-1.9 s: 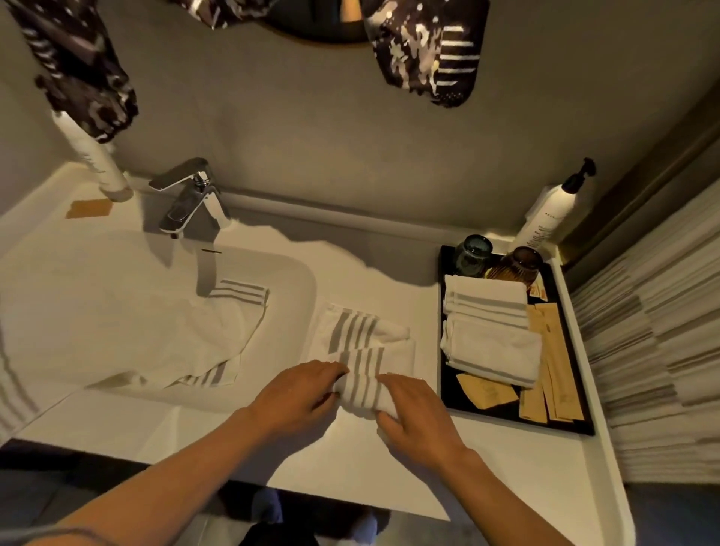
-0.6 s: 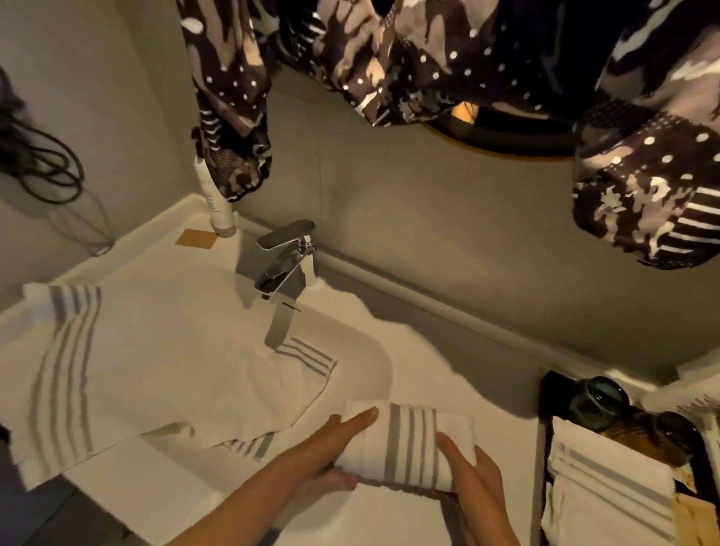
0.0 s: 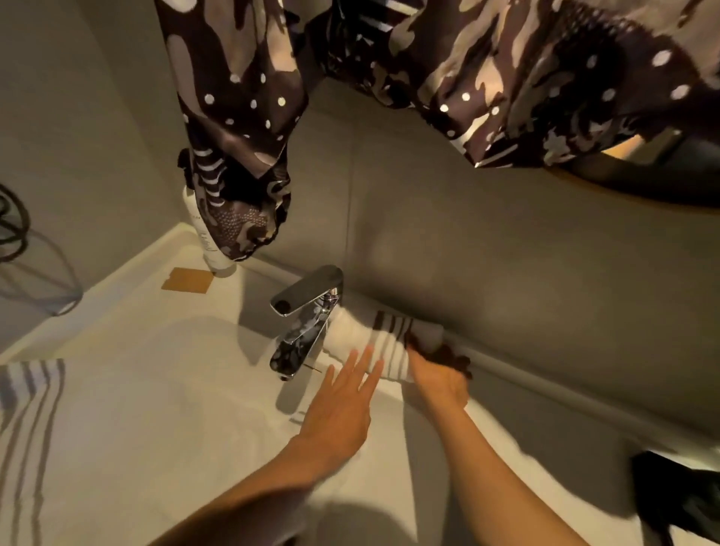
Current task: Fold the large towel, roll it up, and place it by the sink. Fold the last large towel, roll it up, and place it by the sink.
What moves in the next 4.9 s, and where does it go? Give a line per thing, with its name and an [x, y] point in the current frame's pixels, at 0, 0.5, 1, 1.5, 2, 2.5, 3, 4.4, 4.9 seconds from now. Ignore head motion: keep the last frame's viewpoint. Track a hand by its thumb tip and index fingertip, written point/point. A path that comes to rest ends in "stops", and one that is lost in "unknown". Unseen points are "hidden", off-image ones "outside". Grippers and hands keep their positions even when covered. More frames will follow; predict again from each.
white towel with grey stripes: [141, 450] [141, 450] [179, 448] [188, 444] [242, 473] [683, 531] outside outside outside
left hand: [363, 401]/[378, 355] [344, 445]/[356, 422] outside outside/[147, 534] [84, 509]/[100, 479] unknown
right hand: [411, 329]/[434, 347] [444, 398]/[456, 402] outside outside/[214, 534] outside unknown

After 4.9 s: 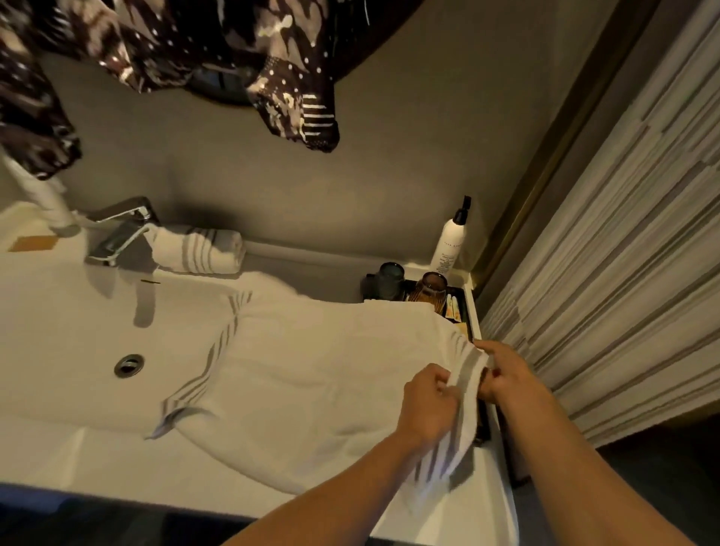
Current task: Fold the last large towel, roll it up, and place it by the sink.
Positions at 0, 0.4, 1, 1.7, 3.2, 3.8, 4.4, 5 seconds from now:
white towel with grey stripes: [326, 388] [305, 386] [254, 357] [249, 388] [227, 457] [191, 491] [225, 427] [246, 423]
left hand: [445, 385]/[450, 384] [420, 383]/[405, 357] [192, 362]/[168, 349] [216, 369]/[223, 366] outside/[153, 539] outside/[102, 544] [168, 353]/[174, 340] [227, 437]/[243, 403]
right hand: [464, 347]/[455, 351] [394, 272]/[394, 258] [197, 290]/[200, 284] [247, 349]/[256, 331] outside outside [299, 389]/[302, 370] [301, 430]/[324, 409]

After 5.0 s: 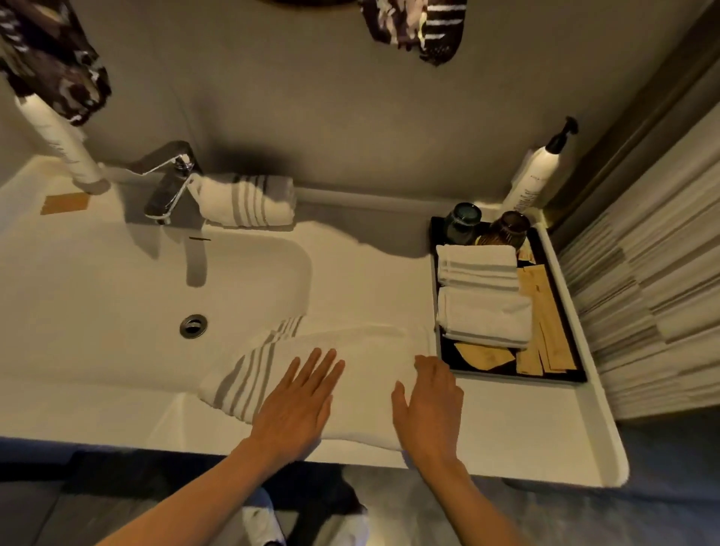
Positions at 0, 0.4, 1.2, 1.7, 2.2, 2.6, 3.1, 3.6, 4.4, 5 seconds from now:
white towel with grey stripes: [343, 381] [350, 373] [349, 394] [364, 391] [373, 389] [343, 373] [326, 381] [324, 384] [327, 375] [323, 287]
left hand: [327, 395]/[334, 361] [330, 386]/[340, 355] [312, 346]/[318, 352] [349, 400]/[349, 360] [357, 377]/[366, 380] [366, 351]/[363, 372] [329, 358]/[293, 374] [327, 356]/[294, 381] [325, 338]/[321, 361] [308, 277]/[313, 285]
right hand: [400, 384]/[418, 362] [393, 363]/[406, 356] [335, 356]/[326, 373] [366, 377]/[371, 347] [384, 393]/[405, 389] [326, 412]/[355, 361] [293, 473]/[307, 410] [312, 397]/[340, 403] [304, 405]/[338, 395] [348, 356]/[334, 303]

